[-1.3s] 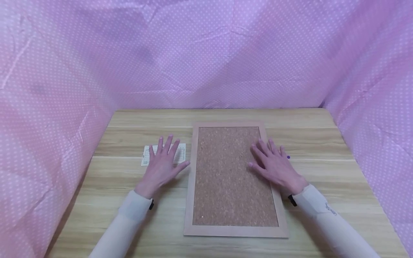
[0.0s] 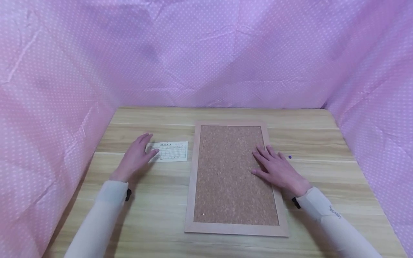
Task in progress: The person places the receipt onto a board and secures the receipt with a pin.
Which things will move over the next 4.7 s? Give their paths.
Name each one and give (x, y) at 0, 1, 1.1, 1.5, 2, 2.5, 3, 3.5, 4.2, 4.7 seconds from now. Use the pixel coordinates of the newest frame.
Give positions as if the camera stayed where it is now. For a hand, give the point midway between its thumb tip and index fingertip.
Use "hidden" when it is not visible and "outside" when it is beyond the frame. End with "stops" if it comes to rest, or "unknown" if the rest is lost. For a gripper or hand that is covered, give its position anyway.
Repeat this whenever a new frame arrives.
pale printed paper receipt: (167, 152) (165, 152) (165, 152) (165, 153) (166, 151) (167, 149) (169, 147) (178, 148) (189, 148) (198, 148)
left hand: (152, 143) (148, 153) (148, 154) (146, 154) (145, 150) (143, 146) (144, 145) (152, 147) (163, 147) (171, 147)

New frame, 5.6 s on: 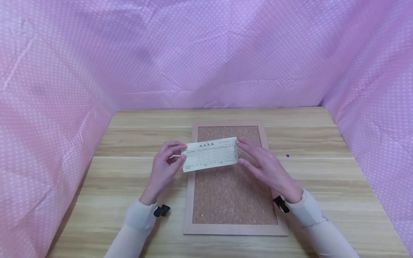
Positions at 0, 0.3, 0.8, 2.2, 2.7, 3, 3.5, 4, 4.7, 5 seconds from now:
pale printed paper receipt: (210, 154) (214, 154) (221, 156) (229, 156) (229, 160) (230, 161) (230, 163) stops
left hand: (184, 154) (188, 154) (195, 154) (206, 155) (207, 158) (208, 159) (208, 160) (207, 163) (208, 170) (208, 170)
right hand: (238, 153) (239, 154) (245, 153) (252, 152) (250, 156) (250, 157) (249, 159) (249, 160) (249, 161) (259, 156)

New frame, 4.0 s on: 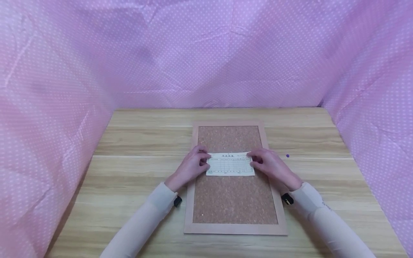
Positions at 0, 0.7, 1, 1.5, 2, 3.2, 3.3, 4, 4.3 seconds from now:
right hand: (249, 160) (250, 161) (259, 156) (282, 150) (291, 151) (288, 156) stops

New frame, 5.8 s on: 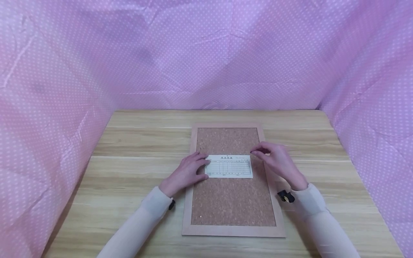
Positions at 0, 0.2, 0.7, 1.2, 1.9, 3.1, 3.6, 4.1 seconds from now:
small blue pin: (251, 153) (247, 152) (237, 153) (231, 153) (228, 155) stops
right hand: (252, 153) (247, 152) (237, 154) (231, 154) (228, 156) stops

